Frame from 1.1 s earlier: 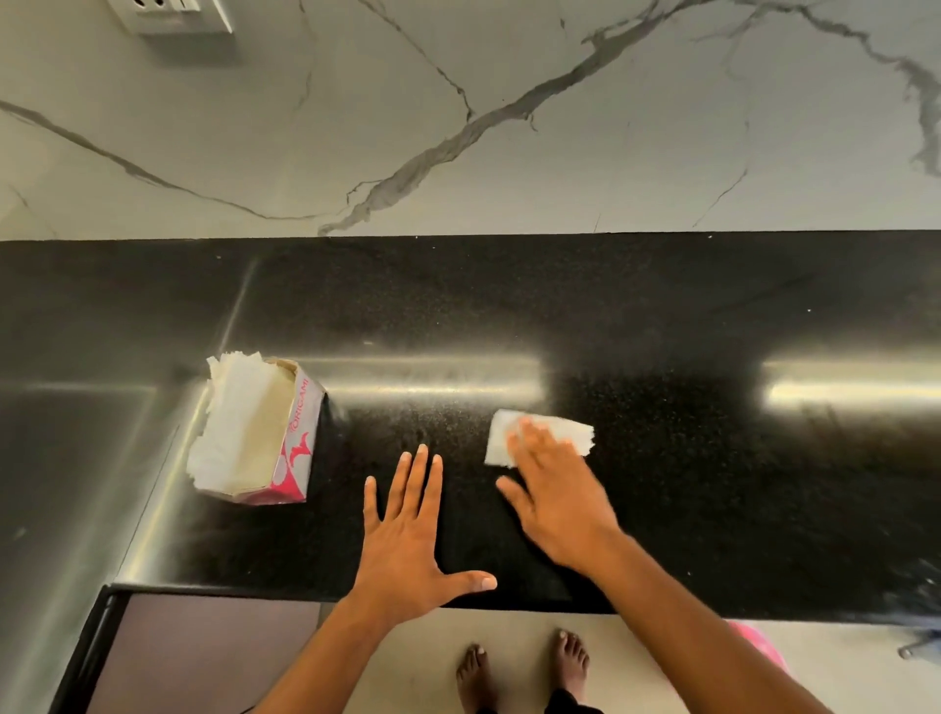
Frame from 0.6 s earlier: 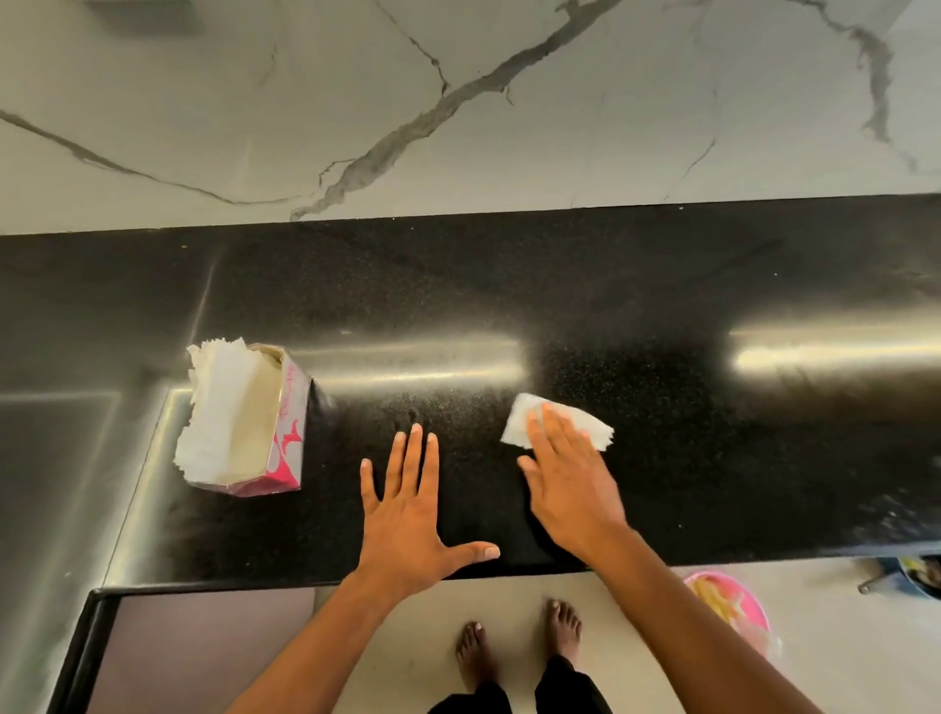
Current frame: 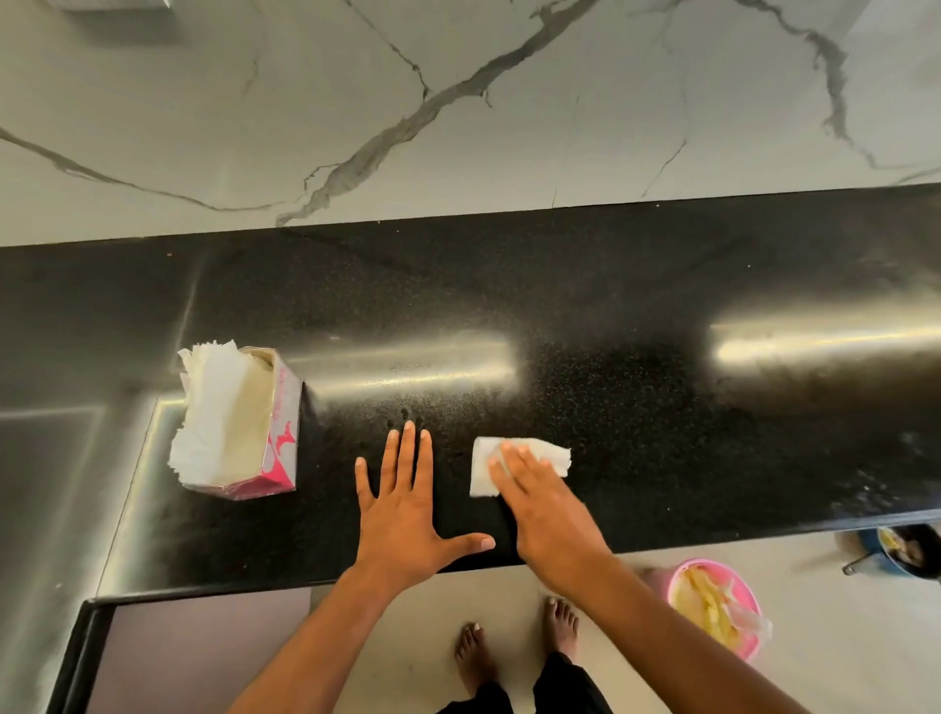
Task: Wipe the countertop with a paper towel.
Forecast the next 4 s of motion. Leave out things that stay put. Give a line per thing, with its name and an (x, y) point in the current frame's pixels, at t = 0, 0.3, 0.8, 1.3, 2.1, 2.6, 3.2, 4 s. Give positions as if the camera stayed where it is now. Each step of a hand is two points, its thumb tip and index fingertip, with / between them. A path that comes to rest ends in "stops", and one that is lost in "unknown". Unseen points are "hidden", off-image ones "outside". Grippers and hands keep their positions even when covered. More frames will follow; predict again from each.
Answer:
white paper towel: (518, 464) (582, 454) (572, 491) (551, 501) (574, 518) (654, 506) (733, 510) (861, 626)
left hand: (497, 534)/(419, 430) (496, 537)/(419, 429) (496, 537)/(418, 429) (515, 539)/(467, 457) (561, 519)/(570, 505) (655, 514)/(660, 499) (733, 516)/(739, 496) (651, 574)/(669, 503)
right hand: (526, 521)/(500, 451) (577, 505)/(565, 446) (565, 547)/(547, 491) (569, 573)/(541, 508) (600, 525)/(588, 502) (663, 524)/(657, 497) (745, 522)/(742, 504) (877, 647)/(870, 626)

